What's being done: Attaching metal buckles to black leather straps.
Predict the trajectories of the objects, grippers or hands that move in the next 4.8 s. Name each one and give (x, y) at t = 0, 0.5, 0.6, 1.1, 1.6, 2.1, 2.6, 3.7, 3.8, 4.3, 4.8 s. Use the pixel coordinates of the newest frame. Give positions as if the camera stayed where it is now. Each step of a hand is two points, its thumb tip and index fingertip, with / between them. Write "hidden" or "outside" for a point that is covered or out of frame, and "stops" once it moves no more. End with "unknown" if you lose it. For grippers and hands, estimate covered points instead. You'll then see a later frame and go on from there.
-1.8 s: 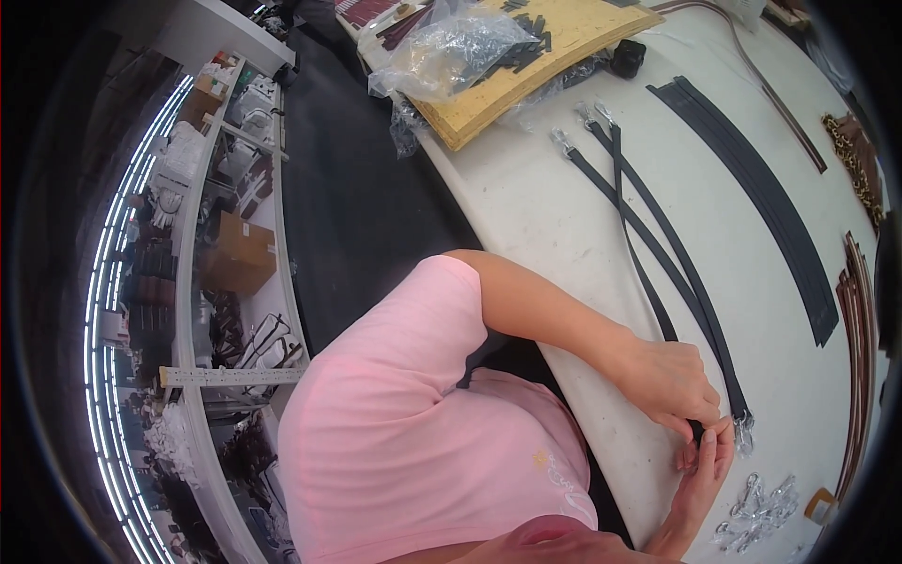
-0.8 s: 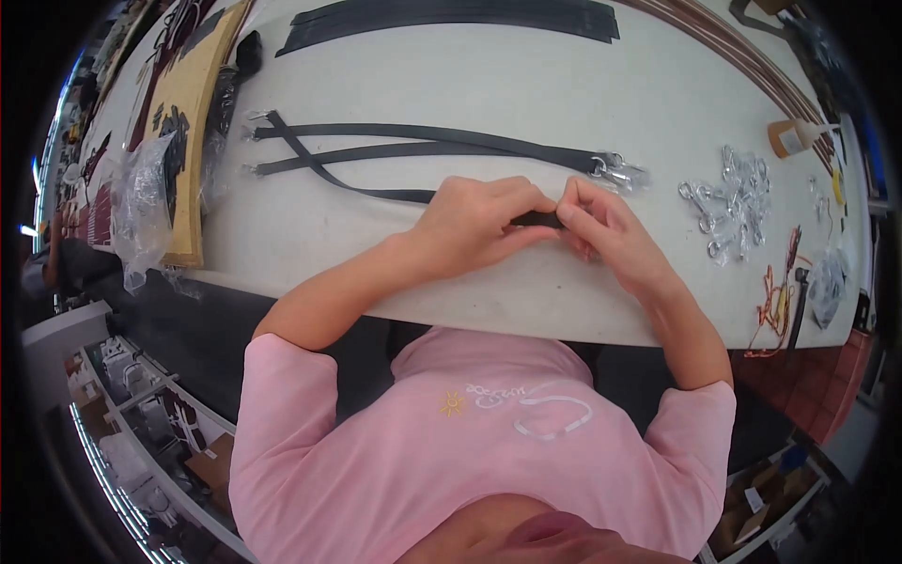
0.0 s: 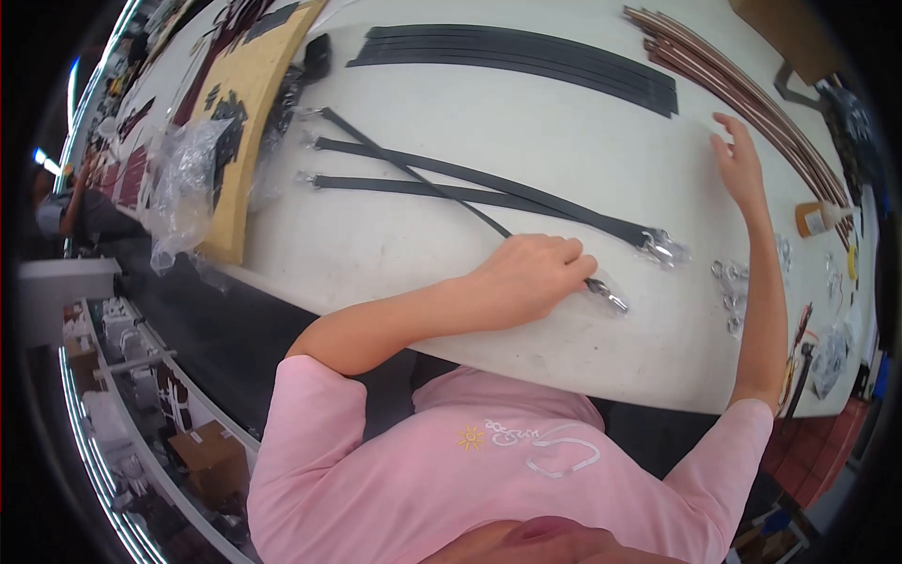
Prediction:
black leather strap with silver clasps: (454, 199) (468, 204) (476, 198) (487, 192) (484, 195) (478, 198) (484, 200) (461, 209) (469, 212) (459, 232) (476, 229)
short brown leather strip: hidden hidden hidden hidden outside (661, 83) (728, 108) hidden hidden hidden hidden
left hand: (584, 291)/(576, 277) (605, 292)/(603, 286) (612, 286)/(607, 283) (612, 292)/(603, 292) (606, 287)/(601, 286) (606, 287)/(604, 283) (603, 287)/(601, 281) (586, 289)/(581, 287) (587, 292)/(581, 289) (596, 298)/(587, 295) (588, 287)/(600, 266)
right hand: (719, 139)/(721, 118) (748, 110)/(744, 90) (750, 113)/(745, 90) (764, 103)/(761, 86) (727, 19)/outside (721, 90)/(714, 75) (755, 123)/(760, 107) (652, 239)/(616, 204) (620, 303)/(584, 271) (670, 378)/(655, 340) (631, 262)/(610, 285)

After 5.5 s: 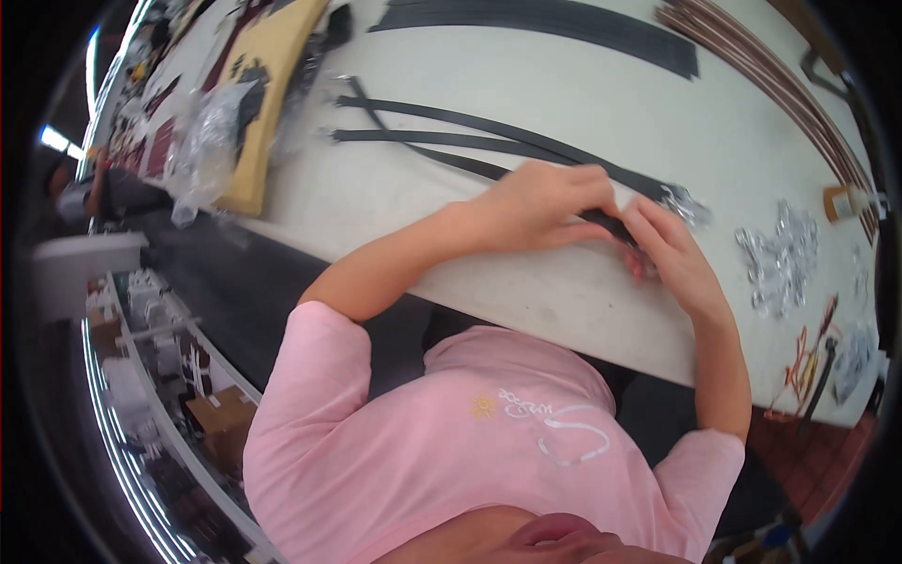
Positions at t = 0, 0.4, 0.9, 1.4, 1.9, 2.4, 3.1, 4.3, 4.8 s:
black leather strap with silver clasps: (461, 162) (454, 155) (453, 155) (457, 154) (481, 162) (453, 176) (457, 154) (448, 169) (437, 166)
left hand: (603, 241)/(609, 216) (613, 256)/(609, 225) (614, 261)/(605, 237) (596, 195)/(595, 135) (380, 158)/(354, 138) (603, 248)/(611, 220) (622, 249)/(622, 221) (606, 239)/(601, 239) (611, 239)/(598, 240)
right hand: (623, 220)/(626, 240) (625, 235)/(626, 250) (630, 235)/(631, 256) (630, 232)/(637, 254) (630, 230)/(638, 250) (656, 203)/(645, 211) (642, 221)/(646, 242) (629, 231)/(630, 225) (629, 223)/(631, 216)

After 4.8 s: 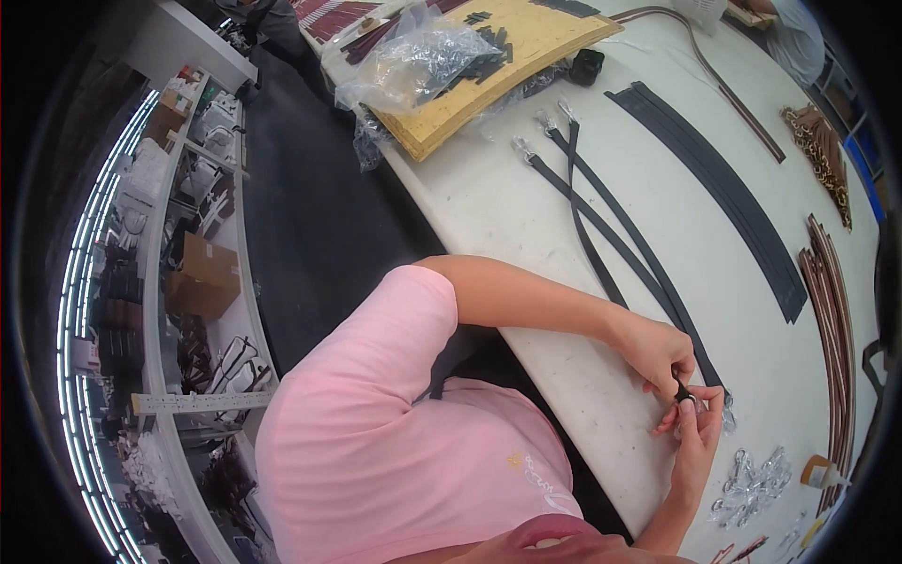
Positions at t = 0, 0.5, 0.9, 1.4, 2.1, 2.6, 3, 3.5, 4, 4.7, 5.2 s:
black leather strap with silver clasps: (589, 251) (587, 252) (564, 248) (571, 256) (713, 264) (664, 266) (660, 269) (651, 250) (658, 267) (650, 247) (650, 247)
left hand: (669, 400)/(658, 393) (666, 406)/(656, 399) (672, 382)/(659, 393) (674, 384)/(658, 390) (639, 179)/(666, 181) (598, 177)/(627, 173) (639, 275)/(675, 258) (639, 273)/(672, 250) (646, 311)/(681, 278) (673, 318)/(692, 254) (669, 314)/(688, 252)
right hand: (686, 396)/(690, 392) (681, 402)/(684, 399) (683, 396)/(683, 393) (678, 400)/(676, 395) (765, 408)/(755, 412) (737, 395)/(739, 385) (730, 406)/(739, 388) (724, 380)/(736, 361) (715, 406)/(726, 385) (632, 151)/(632, 117) (597, 149)/(596, 117)

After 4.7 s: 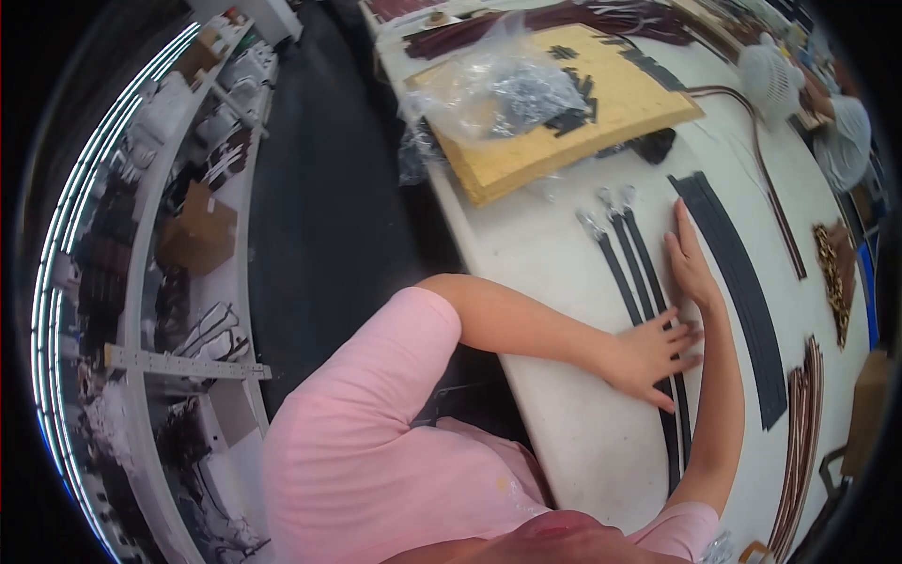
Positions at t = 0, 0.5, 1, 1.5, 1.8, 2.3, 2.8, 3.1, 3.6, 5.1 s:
plain black leather strap: hidden hidden hidden (728, 288) (715, 297) (687, 412) (592, 391) (583, 352) (581, 364) (635, 386)
left hand: (670, 407)/(701, 352) (668, 404)/(698, 350) (669, 391)/(698, 353) outside outside (684, 375)/(737, 396) (598, 406)/(629, 412) (608, 443)/(629, 436) (605, 447)/(627, 440) (650, 420)/(669, 410)
right hand: (671, 236)/(680, 202) (640, 227)/(646, 193) (721, 280)/(713, 298) (747, 384)/(760, 364) (748, 397)/(754, 384) (693, 506)/(700, 493) (669, 467)/(679, 452) (732, 297)/(734, 283) (723, 279)/(725, 273) (705, 481)/(707, 478)

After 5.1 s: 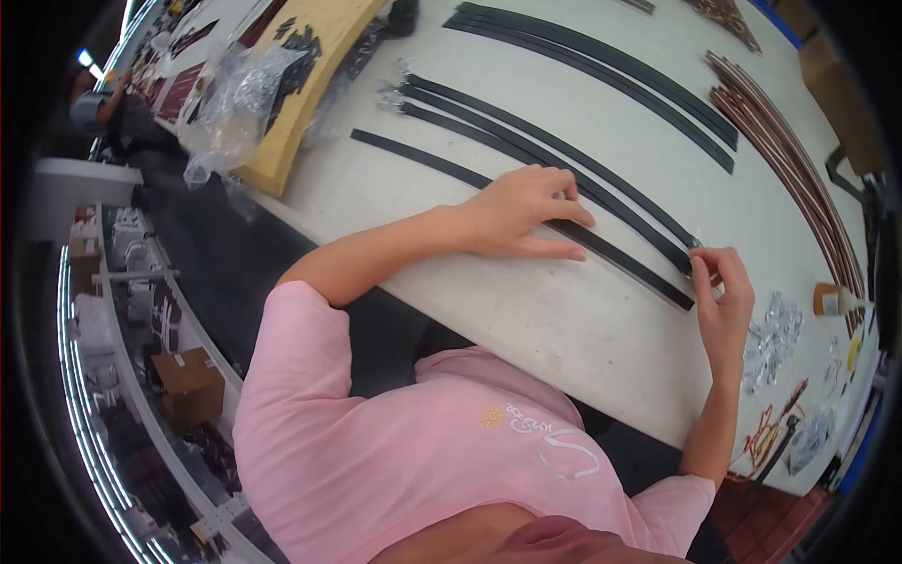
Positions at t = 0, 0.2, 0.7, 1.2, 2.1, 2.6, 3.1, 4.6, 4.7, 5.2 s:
black leather strap with silver clasps: (547, 155) (505, 137) (550, 152) (562, 162) stops
black leather strap with silver clasps: (528, 159) (491, 143) (532, 165) (554, 177) stops
plain black leather strap: (550, 220) (532, 219) (532, 219) (532, 219) (517, 208) (503, 202) (504, 208) (501, 215) (503, 217) (510, 217)
silver metal clasp: hidden hidden hidden hidden (737, 325) (739, 324) (659, 262) (652, 269) (650, 269) (691, 270)
left hand: (571, 241)/(585, 217) (565, 218)/(578, 185) (572, 238)/(580, 181) (535, 177)/(556, 131) (634, 327)/(641, 319) (626, 322)/(635, 306) (645, 235)/(646, 249) (643, 261)/(633, 264) (641, 261)/(631, 263) (656, 287)/(665, 277)
right hand: (694, 263)/(695, 259) (681, 263)/(685, 248) (700, 246)/(699, 234) (736, 244)/(733, 234) (733, 328)/(741, 310) (738, 347)/(743, 318) (666, 272)/(667, 249) (652, 280)/(659, 257) (650, 280)/(657, 259) (689, 284)/(689, 267)

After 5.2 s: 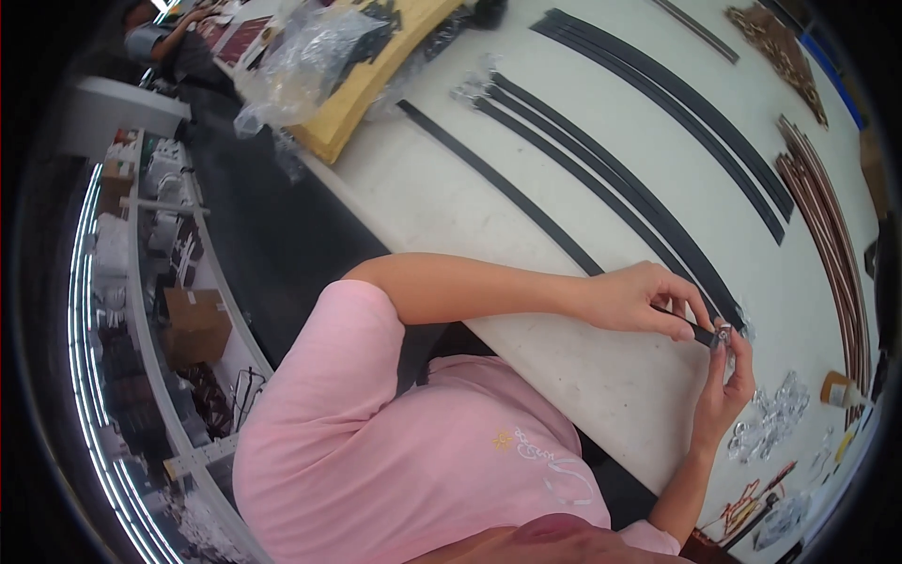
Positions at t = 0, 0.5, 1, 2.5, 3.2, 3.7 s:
plain black leather strap: (561, 238) (579, 235) (576, 246) (578, 253) (568, 241) (560, 235)
silver metal clasp: (723, 333) (703, 352) (666, 359) (675, 375) (674, 382) hidden
left hand: (689, 344)/(700, 336) (664, 327)/(693, 319) (644, 359)/(675, 340) (656, 374)/(680, 358) (653, 385)/(683, 373) (652, 382)/(671, 368)
right hand: (717, 346)/(722, 330) (709, 360)/(696, 349) (677, 368)/(665, 356) (680, 369)/(671, 356) (668, 378)/(661, 350) (663, 368)/(657, 348)

